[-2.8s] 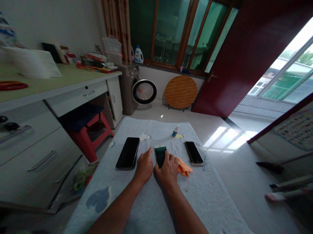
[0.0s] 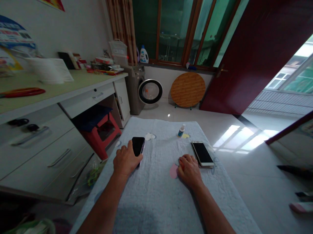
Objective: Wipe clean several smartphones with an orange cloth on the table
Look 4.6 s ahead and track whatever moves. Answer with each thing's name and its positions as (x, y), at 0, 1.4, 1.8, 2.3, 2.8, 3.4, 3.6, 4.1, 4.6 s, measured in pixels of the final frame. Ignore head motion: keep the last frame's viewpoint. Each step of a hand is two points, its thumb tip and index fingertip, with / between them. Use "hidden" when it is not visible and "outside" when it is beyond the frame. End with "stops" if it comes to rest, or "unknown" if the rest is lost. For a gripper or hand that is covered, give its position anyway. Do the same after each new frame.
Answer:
black smartphone: (136, 151) (160, 160) (165, 161) (166, 159) stops
orange cloth: hidden (185, 165) (184, 164) (180, 163) (180, 160) (180, 159) (181, 161) (173, 160) (170, 156)
left hand: (140, 153)/(131, 141) (166, 176)/(158, 155) (160, 179)/(163, 156) (163, 175)/(165, 155) (165, 175)/(165, 155) stops
right hand: (181, 165)/(179, 163) (189, 169)/(184, 158) (189, 166)/(184, 162) (185, 164)/(179, 162) (180, 161)/(179, 161) (181, 159)/(180, 161) (180, 165)/(180, 159) (177, 165)/(170, 159) (171, 160)/(166, 156)

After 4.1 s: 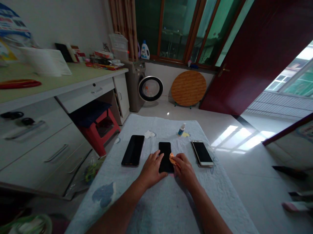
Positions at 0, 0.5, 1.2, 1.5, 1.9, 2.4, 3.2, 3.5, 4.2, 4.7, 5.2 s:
orange cloth: (173, 159) (170, 155) (167, 144) (164, 161) (168, 161) (171, 143) (175, 171) (172, 161) (169, 142) (165, 146) (161, 151)
right hand: (177, 164)/(170, 158) (171, 158)/(166, 155) (168, 146)/(165, 145) (167, 164)/(163, 166) (172, 164)/(167, 163) (172, 143)/(170, 144) (176, 175)/(172, 174) (174, 161)/(171, 161) (170, 141)/(169, 143) (160, 141)/(160, 142) (162, 153)/(159, 154)

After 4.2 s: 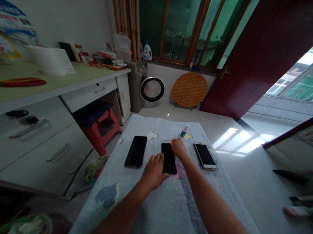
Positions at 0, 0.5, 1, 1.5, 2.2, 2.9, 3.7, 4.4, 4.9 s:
orange cloth: (171, 143) (168, 147) (164, 152) (170, 144) (168, 142) (175, 162) (176, 173) (164, 174) (177, 172)
left hand: (167, 173)/(165, 155) (167, 173)/(165, 156) (168, 173)/(166, 156) (168, 173)/(165, 155) (168, 174)/(166, 155) (169, 174)/(166, 156) (162, 165)/(165, 155) (160, 165)/(166, 155) (167, 175)/(166, 155)
right hand: (173, 143)/(172, 144) (163, 142)/(162, 143) (165, 154)/(162, 156) (172, 145)/(169, 144) (169, 142)/(168, 143) (177, 162)/(174, 162) (180, 176)/(174, 176) (165, 172)/(164, 173) (181, 175)/(176, 174)

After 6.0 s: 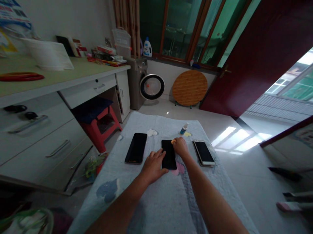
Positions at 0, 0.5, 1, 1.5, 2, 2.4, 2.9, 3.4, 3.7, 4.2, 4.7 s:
orange cloth: (174, 142) (165, 139) (161, 144) (162, 156) (162, 165) (166, 161) (167, 141) (162, 142) (171, 141) (169, 157) (173, 156)
left hand: (167, 169)/(166, 152) (167, 169)/(167, 152) (167, 170)/(159, 145) (165, 168)/(159, 144) (163, 166)/(160, 145) (167, 169)/(165, 151) stops
right hand: (175, 141)/(173, 142) (166, 139)/(165, 141) (162, 143)/(161, 146) (163, 162)/(162, 164) (164, 165)/(163, 170) (169, 163)/(164, 164) (169, 141)/(166, 140) (163, 143)/(162, 145) (172, 140)/(170, 141) (170, 162)/(167, 160) (175, 159)/(170, 158)

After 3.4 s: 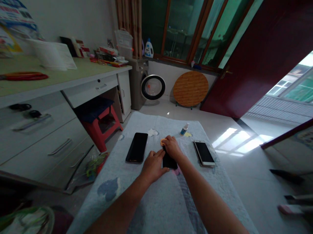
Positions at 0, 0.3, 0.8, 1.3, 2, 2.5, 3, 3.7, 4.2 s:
orange cloth: (163, 142) (172, 141) (170, 157) (173, 156) (163, 140) (171, 139) (164, 147) (168, 147) (162, 140)
right hand: (164, 143)/(162, 145) (173, 141)/(170, 141) (170, 162)/(167, 160) (175, 159)/(170, 157) (165, 141)/(163, 142) (173, 140)/(170, 141) (165, 148)/(163, 150) (170, 147)/(166, 147) (163, 140)/(163, 141)

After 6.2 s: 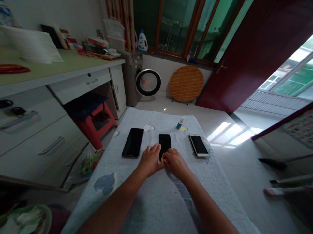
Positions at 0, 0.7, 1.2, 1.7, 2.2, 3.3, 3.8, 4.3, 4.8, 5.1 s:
orange cloth: (164, 159) (166, 139) (160, 134) (158, 147) (160, 151) (171, 135) (172, 152) (169, 148) (163, 134) (162, 150)
left hand: (163, 164)/(162, 146) (164, 160)/(161, 146) (164, 160)/(160, 145) (163, 161)/(157, 141) (162, 159)/(159, 141) (165, 161)/(163, 147) (165, 160)/(162, 146) (164, 160)/(162, 145) (164, 160)/(162, 144) (163, 160)/(160, 142)
right hand: (165, 160)/(162, 161) (166, 139)/(165, 140) (161, 134)/(160, 135) (158, 149)/(158, 151) (161, 153)/(159, 155) (171, 134)/(170, 136) (173, 152)/(172, 154) (171, 148)/(169, 148) (163, 136)/(162, 137) (162, 152)/(161, 154)

